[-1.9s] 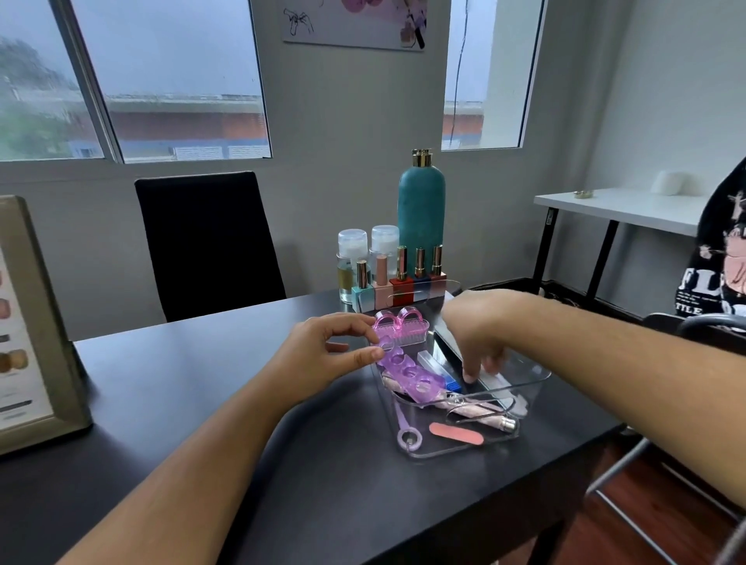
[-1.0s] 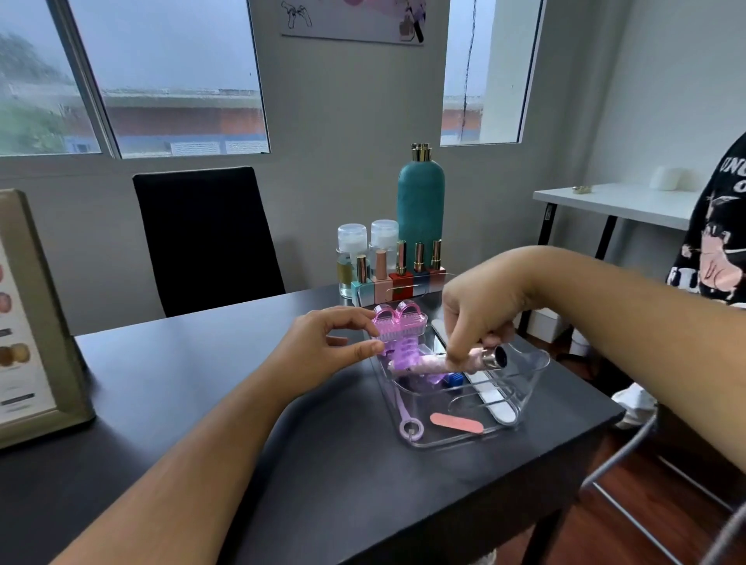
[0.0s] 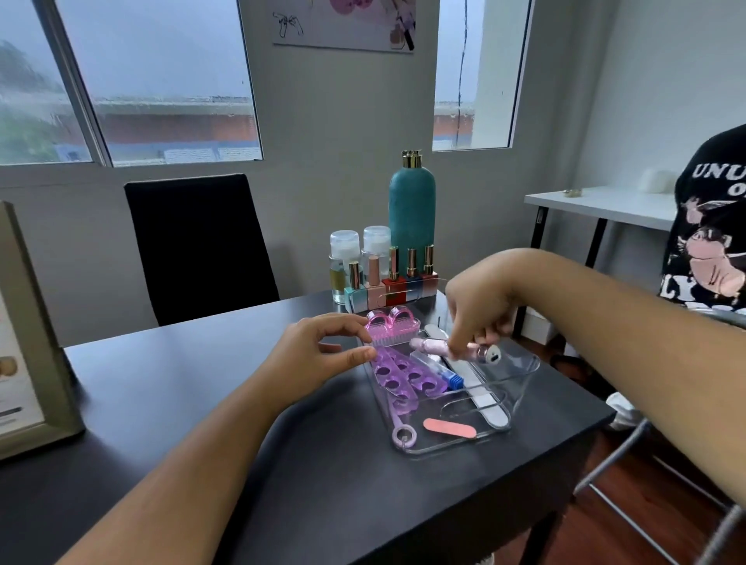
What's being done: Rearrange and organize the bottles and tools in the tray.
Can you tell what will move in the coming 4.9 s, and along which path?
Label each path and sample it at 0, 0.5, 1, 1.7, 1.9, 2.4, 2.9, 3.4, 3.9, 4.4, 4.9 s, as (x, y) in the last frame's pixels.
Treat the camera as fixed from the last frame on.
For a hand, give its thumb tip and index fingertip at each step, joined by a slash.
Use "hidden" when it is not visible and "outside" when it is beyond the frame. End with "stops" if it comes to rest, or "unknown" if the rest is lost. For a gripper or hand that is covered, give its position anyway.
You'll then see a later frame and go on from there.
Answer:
pink nail drill pen: (455, 350) (447, 366) (460, 383) stops
purple toe separator: (416, 374) (416, 374) (416, 374) (416, 374) (416, 374) (416, 374) (416, 374) (416, 374) (416, 374) (405, 378) (397, 377)
lavender tool with ring end: (399, 424) (399, 424) (399, 424) (402, 423) (405, 424) (405, 423) (407, 422) (415, 417) (435, 436) stops
right hand: (455, 356)/(477, 350) (427, 359)/(434, 352) (410, 406)/(394, 370) (401, 426)/(421, 405) (401, 427)/(423, 401) (405, 426)/(422, 397) (410, 423)/(420, 387) (410, 435)/(431, 397) (416, 369)/(420, 365) (411, 410)/(416, 383) (389, 416)/(404, 384)

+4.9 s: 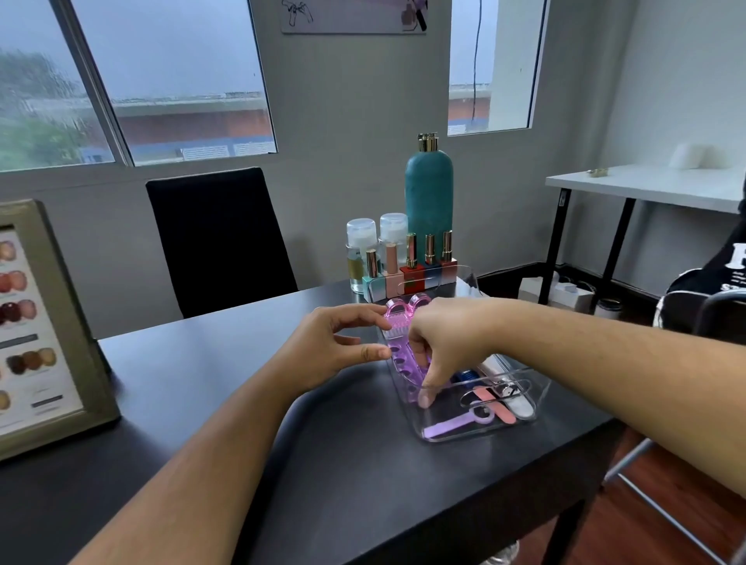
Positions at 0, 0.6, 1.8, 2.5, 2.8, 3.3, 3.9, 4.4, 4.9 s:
small coral nail file: (494, 404) (494, 404) (494, 404) (496, 406) (494, 400) (490, 397) (441, 400) (437, 408) (436, 408)
right hand: (411, 403)/(426, 371) (411, 395)/(427, 369) (441, 378)/(449, 353) (472, 388)/(494, 379) (491, 419)/(483, 389) (492, 423)/(482, 384) (419, 394)/(419, 388) (442, 405)/(438, 404) (472, 431)/(469, 399)

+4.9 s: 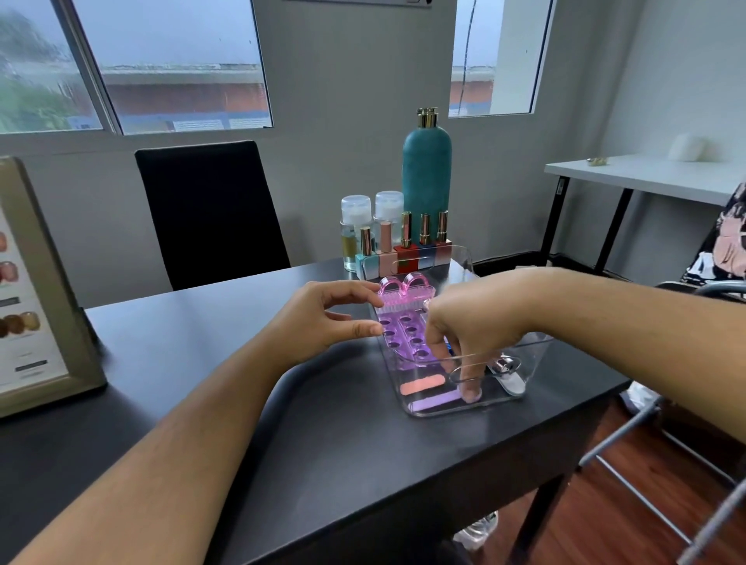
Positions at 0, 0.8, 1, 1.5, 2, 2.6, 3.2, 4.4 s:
clear plastic tray: (456, 343) (457, 341) (456, 341) (457, 341) (456, 341) (456, 340) (458, 339) (467, 292)
pink nail drill pen: (495, 360) (495, 360) (468, 335) (464, 340) (469, 347) (465, 342) (463, 331) (463, 331)
left hand: (385, 325)/(387, 306) (384, 326)/(388, 302) (384, 326)/(387, 302) (386, 325)/(389, 304) (386, 325)/(389, 304) (386, 324)/(388, 302) (394, 341)/(394, 311) (427, 291)/(418, 275)
right hand: (457, 405)/(456, 375) (442, 337)/(462, 323) (448, 333)/(456, 317) (445, 333)/(441, 310) (432, 333)/(422, 319) (441, 336)/(454, 320) (506, 320)/(523, 324) (521, 269)/(514, 278)

